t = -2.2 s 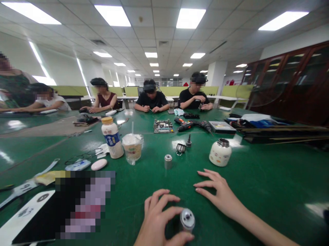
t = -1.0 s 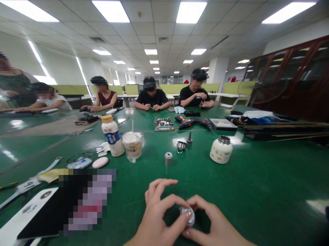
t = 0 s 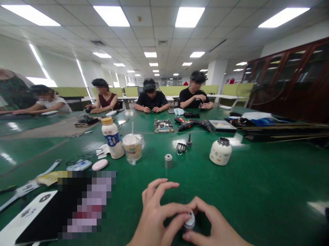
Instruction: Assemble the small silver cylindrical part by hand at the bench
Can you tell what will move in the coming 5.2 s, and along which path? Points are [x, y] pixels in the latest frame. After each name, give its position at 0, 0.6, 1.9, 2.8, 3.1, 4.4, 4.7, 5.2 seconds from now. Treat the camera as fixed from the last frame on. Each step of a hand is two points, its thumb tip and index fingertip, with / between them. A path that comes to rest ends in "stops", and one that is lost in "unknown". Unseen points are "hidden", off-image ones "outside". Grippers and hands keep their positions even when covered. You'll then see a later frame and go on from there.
left hand: [183, 214]/[192, 212] [192, 236]/[187, 211] [192, 240]/[187, 212] [187, 214]/[192, 214] [170, 192]/[173, 191] [192, 245]/[187, 206] [192, 240]/[189, 217] [192, 242]/[190, 214]
right hand: [186, 237]/[184, 219] [194, 217]/[184, 210] [189, 213]/[184, 215] [185, 236]/[182, 218] [185, 238]/[182, 216] [198, 239]/[183, 204] [187, 217]/[182, 215] [196, 188]/[192, 184]

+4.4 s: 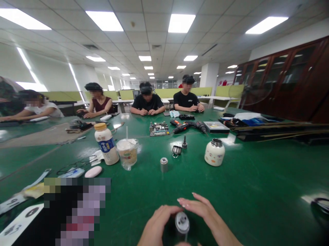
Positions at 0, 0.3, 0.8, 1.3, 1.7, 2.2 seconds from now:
left hand: outside/[182, 209] [188, 244]/[184, 220] [188, 245]/[186, 217] [188, 245]/[185, 217] [190, 244]/[185, 217] [177, 223]/[180, 205]
right hand: [194, 242]/[179, 207] [182, 221]/[177, 218] [191, 190]/[188, 186] [184, 212]/[181, 211] [183, 217]/[182, 222] [184, 245]/[178, 215]

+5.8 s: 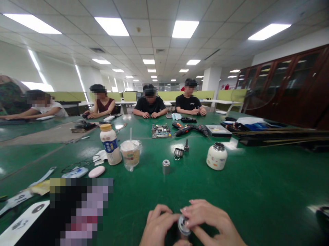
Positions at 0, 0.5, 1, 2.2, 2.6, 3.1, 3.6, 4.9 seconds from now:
left hand: outside/[185, 226] [182, 234]/[180, 206] [184, 224]/[190, 220] [184, 222]/[191, 216] [183, 230]/[182, 197] [191, 241]/[187, 219] [189, 240]/[187, 214] [182, 215]/[187, 214]
right hand: [190, 223]/[184, 229] [191, 229]/[185, 209] [183, 240]/[184, 226] [185, 243]/[185, 226] [194, 233]/[187, 214] [185, 215]/[182, 215] [194, 195]/[190, 192] [186, 243]/[183, 224]

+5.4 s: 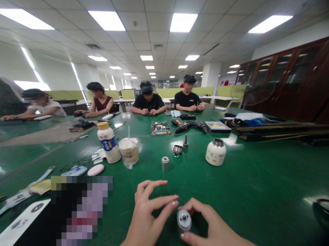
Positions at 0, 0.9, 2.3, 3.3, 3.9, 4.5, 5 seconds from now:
left hand: [172, 201]/[177, 197] [187, 236]/[184, 213] [190, 236]/[187, 214] [161, 195]/[165, 194] [180, 220]/[187, 200] [187, 238]/[187, 210] [187, 238]/[188, 212]
right hand: [185, 238]/[181, 217] [197, 211]/[189, 213] [184, 216]/[182, 217] [183, 235]/[182, 219] [186, 234]/[183, 217] [197, 217]/[187, 206] [195, 222]/[183, 210]

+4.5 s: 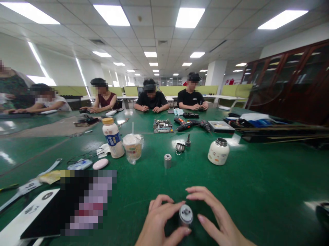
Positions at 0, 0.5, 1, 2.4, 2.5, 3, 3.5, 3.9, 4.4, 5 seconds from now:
left hand: [188, 232]/[188, 206] [188, 233]/[190, 208] [189, 234]/[190, 208] [187, 232]/[187, 206] [184, 235]/[184, 199] [173, 192]/[178, 189] [180, 205]/[186, 201] [188, 226]/[185, 196] [191, 234]/[186, 212] [188, 232]/[183, 211]
right hand: [199, 213]/[189, 202] [196, 218]/[185, 205] [201, 205]/[194, 217] [194, 210]/[201, 208] [195, 218]/[194, 198] [186, 232]/[182, 212] [186, 232]/[182, 214] [197, 230]/[184, 197] [192, 211]/[184, 203] [194, 189]/[189, 186]

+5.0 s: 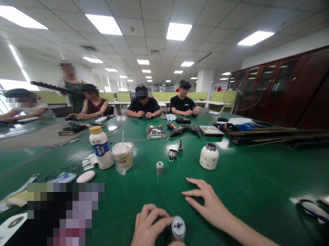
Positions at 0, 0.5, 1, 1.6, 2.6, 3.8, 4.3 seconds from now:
left hand: [181, 245]/[175, 222] [180, 242]/[175, 218] [167, 215]/[167, 213] [152, 198]/[157, 194] [183, 245]/[180, 230] [184, 242]/[181, 221] [184, 243]/[180, 225]
right hand: [186, 197]/[182, 193] [177, 222]/[169, 222] [175, 226]/[173, 219] outside/[179, 226] [188, 228]/[178, 223] [176, 221]/[172, 214] [177, 225]/[172, 227]

